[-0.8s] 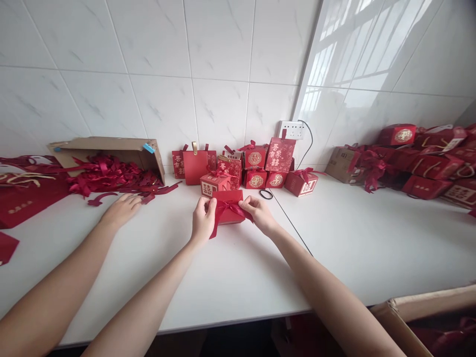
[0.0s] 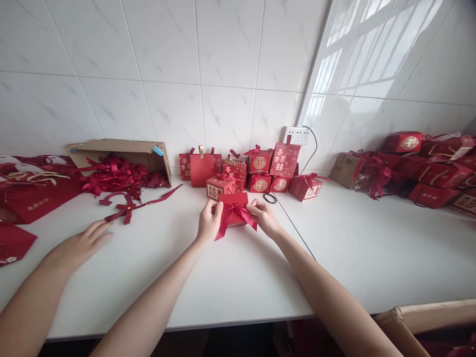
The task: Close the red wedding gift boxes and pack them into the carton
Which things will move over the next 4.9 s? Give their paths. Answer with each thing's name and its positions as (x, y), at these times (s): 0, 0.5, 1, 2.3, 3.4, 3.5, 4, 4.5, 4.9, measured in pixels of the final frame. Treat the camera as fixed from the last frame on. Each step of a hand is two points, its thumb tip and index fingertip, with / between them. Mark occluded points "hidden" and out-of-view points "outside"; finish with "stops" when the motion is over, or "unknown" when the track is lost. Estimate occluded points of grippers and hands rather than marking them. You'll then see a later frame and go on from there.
red gift box with round gold emblem and bow: (234, 210) (237, 214) (240, 213) (242, 199) (237, 201) (232, 202) (242, 208) (239, 206) (245, 207)
left hand: (221, 202)/(218, 211) (228, 202)/(222, 206) (229, 214)/(226, 200) (241, 219)/(242, 220) (227, 212)/(210, 192) (223, 210)/(206, 184) (227, 222)/(224, 188) (225, 216)/(222, 190) (227, 213)/(229, 192)
right hand: (247, 204)/(254, 210) (243, 220)/(245, 193) (241, 227)/(246, 197) (240, 215)/(264, 184) (253, 201)/(245, 195) (248, 209)/(249, 193) (245, 225)/(250, 194) (243, 222)/(253, 191) (247, 221)/(260, 188)

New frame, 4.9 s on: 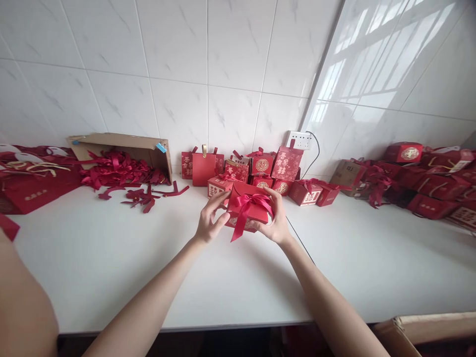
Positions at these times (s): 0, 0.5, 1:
left hand: (229, 213)/(231, 193) (228, 213)/(229, 193) (229, 204)/(225, 206)

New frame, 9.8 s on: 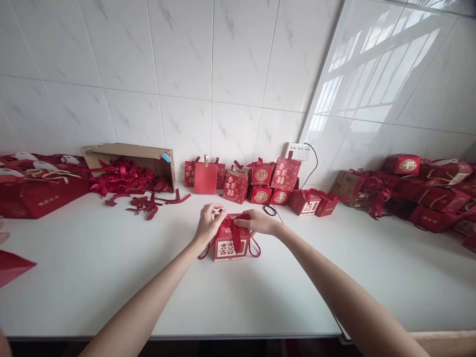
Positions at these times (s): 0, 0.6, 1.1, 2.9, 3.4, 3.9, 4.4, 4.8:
red gift box with white double-happiness panel and bow: (231, 238) (233, 231) (235, 223) (231, 229) stops
left hand: (228, 210)/(225, 208) (220, 211)/(219, 216) (221, 215)/(218, 220) unknown
right hand: (233, 218)/(239, 226) (245, 210)/(249, 224) (240, 223)/(246, 213) (238, 243)/(242, 207) (239, 242)/(242, 204) (239, 242)/(241, 205) stops

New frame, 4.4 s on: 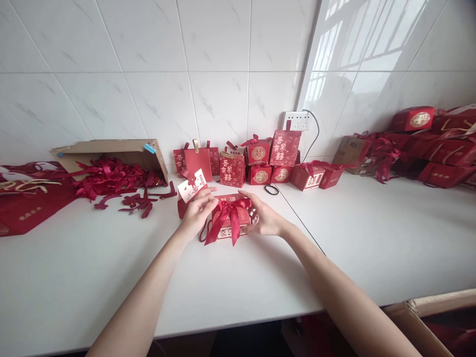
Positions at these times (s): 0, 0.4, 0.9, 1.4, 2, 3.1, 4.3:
red gift box with white double-happiness panel and bow: (231, 217) (230, 220) (234, 210) stops
right hand: (241, 230)/(238, 191) (239, 233)/(235, 192) (242, 224)/(241, 188) (248, 199)/(255, 207) (248, 196)/(255, 208) (229, 228)/(224, 230) (247, 198)/(249, 201)

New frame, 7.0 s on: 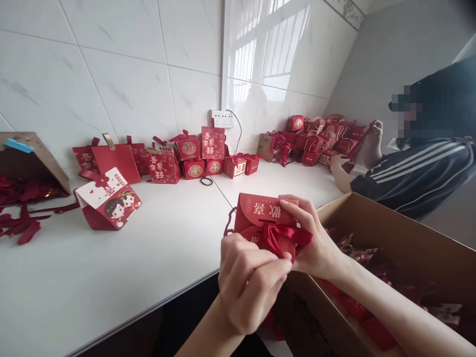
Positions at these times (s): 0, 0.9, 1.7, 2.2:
red gift box with white double-happiness panel and bow: (266, 226) (319, 239) (395, 269) (441, 321)
left hand: (274, 254)/(282, 258) (317, 254)/(327, 258) (313, 254)/(310, 263) outside
right hand: (269, 257)/(281, 199) (316, 279)/(343, 215) (421, 313)/(402, 247) outside/(424, 323)

